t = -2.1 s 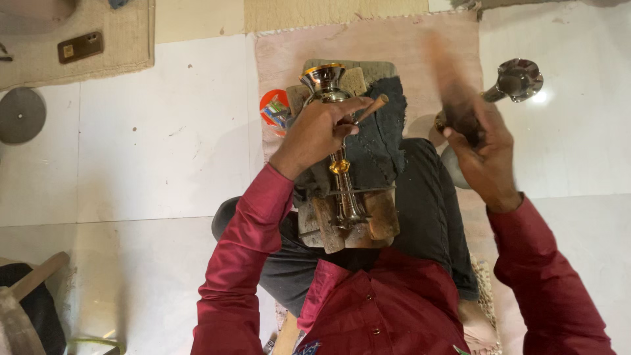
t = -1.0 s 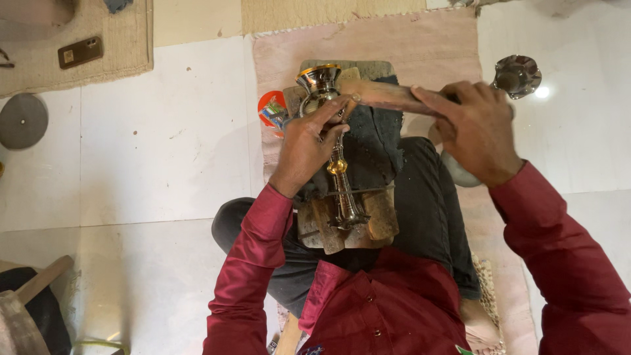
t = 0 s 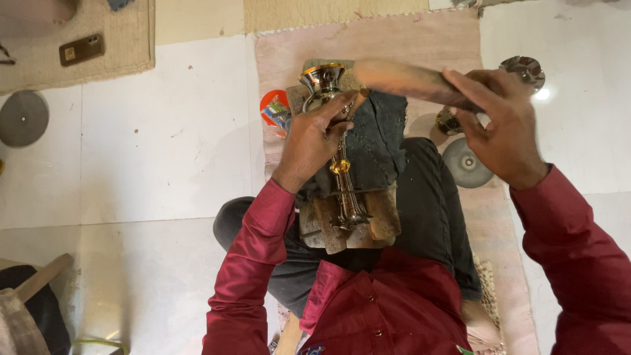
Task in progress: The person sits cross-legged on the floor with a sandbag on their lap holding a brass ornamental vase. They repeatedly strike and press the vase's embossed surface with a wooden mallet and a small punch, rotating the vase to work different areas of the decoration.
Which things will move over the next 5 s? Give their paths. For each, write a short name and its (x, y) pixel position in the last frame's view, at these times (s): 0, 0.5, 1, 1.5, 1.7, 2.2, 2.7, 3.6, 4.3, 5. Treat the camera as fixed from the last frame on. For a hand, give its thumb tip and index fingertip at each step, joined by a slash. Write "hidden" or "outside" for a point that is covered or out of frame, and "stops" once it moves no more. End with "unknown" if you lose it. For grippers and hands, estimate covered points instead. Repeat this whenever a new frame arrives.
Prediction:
flat wooden mallet: (429, 86) (452, 71) (467, 70) (412, 100) (415, 88) (405, 51) (405, 69) (407, 72) (417, 96) (417, 103)
small punch with red tip: (353, 106) (356, 107) (357, 107) (331, 115) (328, 111) (326, 116) (326, 114) (326, 114) (304, 114) (345, 113)
left hand: (346, 123)/(354, 89) (348, 125)/(356, 91) (351, 126)/(356, 92) (339, 129)/(329, 98) (338, 128)/(326, 100) (339, 129)/(328, 102) (342, 128)/(330, 100) (342, 127)/(334, 99) (317, 119)/(292, 91) (344, 131)/(348, 110)
right hand: (455, 111)/(451, 75) (446, 115)/(459, 67) (450, 110)/(465, 70) (437, 122)/(419, 91) (445, 108)/(418, 78) (430, 81)/(408, 30) (438, 80)/(411, 56) (445, 75)/(406, 59) (444, 114)/(422, 86) (448, 123)/(425, 93)

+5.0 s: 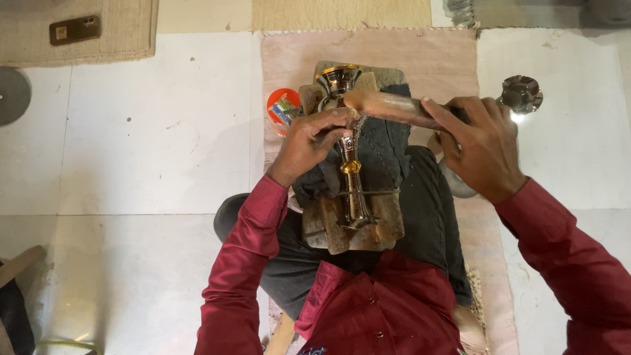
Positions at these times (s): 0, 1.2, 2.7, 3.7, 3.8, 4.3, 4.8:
flat wooden mallet: (419, 112) (424, 115) (445, 97) (436, 110) (448, 103) (433, 113) (425, 106)
small punch with red tip: (348, 117) (351, 119) (352, 118) (352, 121) (353, 120) (351, 124) (320, 127)
left hand: (346, 134)/(352, 115) (346, 132)/(351, 121) (348, 133)/(355, 114) (351, 133)/(355, 112) (349, 133)/(354, 111) (350, 134)/(353, 120) (338, 130)/(325, 116)
right hand: (446, 134)/(428, 104) (452, 135)/(433, 107) (455, 125)/(463, 79) (462, 127)/(449, 100) (457, 128)/(463, 88) (461, 128)/(439, 105) (449, 127)/(427, 98)

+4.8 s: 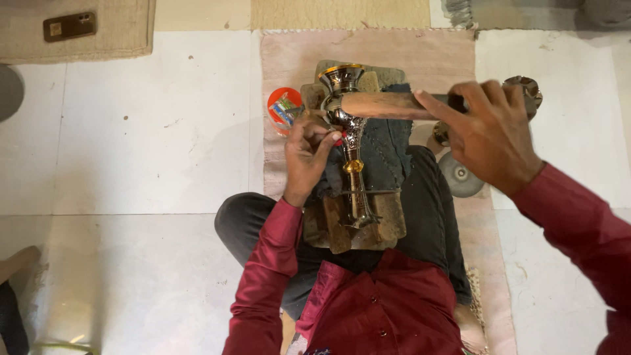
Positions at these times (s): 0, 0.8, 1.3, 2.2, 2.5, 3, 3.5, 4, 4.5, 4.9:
flat wooden mallet: (426, 106) (379, 63) (364, 54) (386, 50) (385, 48) (371, 46) (387, 54) (388, 52) (390, 55) (415, 124)
small punch with red tip: (320, 126) (321, 134) (320, 132) (329, 125) (327, 125) (327, 125) (326, 125) (327, 123) (328, 125) (294, 167)
left hand: (339, 129)/(326, 115) (340, 128)/(327, 118) (338, 130)/(318, 112) (346, 125)/(334, 112) (345, 126)/(333, 106) (346, 126)/(335, 106) (346, 126)/(337, 106) (348, 125)/(340, 105) (347, 122)/(334, 97) (299, 161)/(293, 150)
right hand: (449, 127)/(428, 98) (403, 71)/(346, 69) (394, 70)/(348, 59) (418, 47)/(364, 43) (416, 48)/(363, 39) (411, 54)/(365, 33) (422, 51)/(373, 45) (411, 46)/(364, 41) (424, 59)/(377, 41) (416, 156)/(422, 127)

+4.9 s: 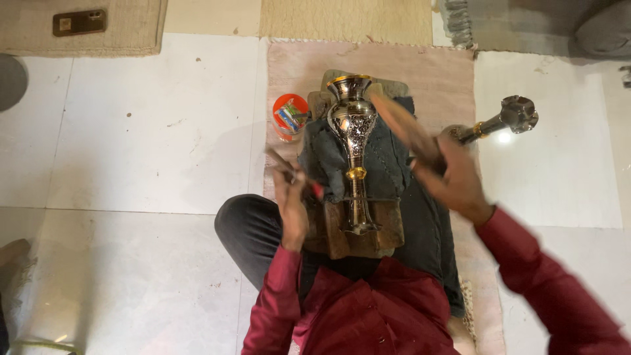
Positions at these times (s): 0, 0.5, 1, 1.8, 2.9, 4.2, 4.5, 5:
flat wooden mallet: (414, 136) (354, 234) (362, 221) (379, 219) (402, 136) (360, 78) stops
small punch with red tip: (294, 173) hidden hidden (331, 233) (328, 108) (327, 119) stops
left hand: (299, 167)/(294, 155) (341, 234)/(335, 228) (337, 224)/(338, 217) (337, 239)/(332, 232) (343, 122)/(332, 101) (341, 124)/(329, 106) (343, 122)/(333, 113) (343, 123)/(337, 110)
right hand: (414, 168)/(421, 140) (375, 236)/(371, 219) (372, 233)/(375, 211) (380, 246)/(376, 221) (423, 164)/(430, 133) (398, 82)/(391, 55) (399, 73)/(393, 60) (397, 77)/(392, 59)

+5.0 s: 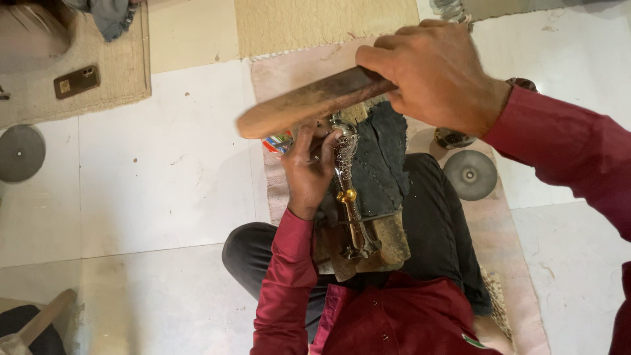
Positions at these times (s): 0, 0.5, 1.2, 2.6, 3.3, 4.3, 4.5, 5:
flat wooden mallet: (340, 92) (344, 100) (346, 93) (375, 102) (338, 110) (349, 104) (346, 99) (374, 89)
small punch with red tip: (321, 131) (322, 134) (325, 130) (327, 134) hidden hidden hidden (337, 130)
left hand: (335, 133)/(325, 123) (335, 135)/(327, 124) (338, 133)/(328, 112) (337, 139)/(324, 121) (339, 138)/(333, 133) (342, 137)/(336, 126) stops
right hand: (379, 80)/(368, 64) (381, 87)/(369, 68) (384, 83)/(378, 70) (401, 107)/(404, 89) (374, 100)/(362, 78) (384, 93)/(382, 82) (381, 102)/(384, 86) (405, 108)/(408, 82)

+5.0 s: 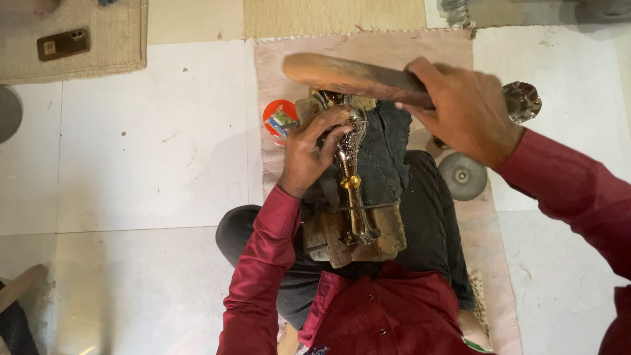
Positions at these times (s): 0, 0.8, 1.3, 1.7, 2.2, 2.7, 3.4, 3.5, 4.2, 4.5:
flat wooden mallet: (380, 83) (407, 97) (359, 123) (366, 119) (373, 115) (386, 112) (400, 103) (399, 106) (399, 94) (331, 104)
small punch with red tip: (339, 120) (334, 131) hidden hidden hidden hidden (326, 127) (324, 133) (329, 139) (328, 140)
left hand: (342, 131)/(342, 115) (341, 135)/(329, 128) (335, 139)/(334, 128) (337, 139)/(337, 125) (341, 140)/(343, 129) (342, 140)/(347, 129) (333, 134)/(323, 125) stops
right hand: (408, 104)/(414, 79) (434, 118)/(393, 85) (398, 131)/(363, 111) (414, 119)/(377, 102) (414, 126)/(387, 101) (419, 122)/(386, 106) (431, 133)/(410, 92) (431, 135)/(406, 95) (428, 102)/(374, 84) (396, 111)/(340, 94)

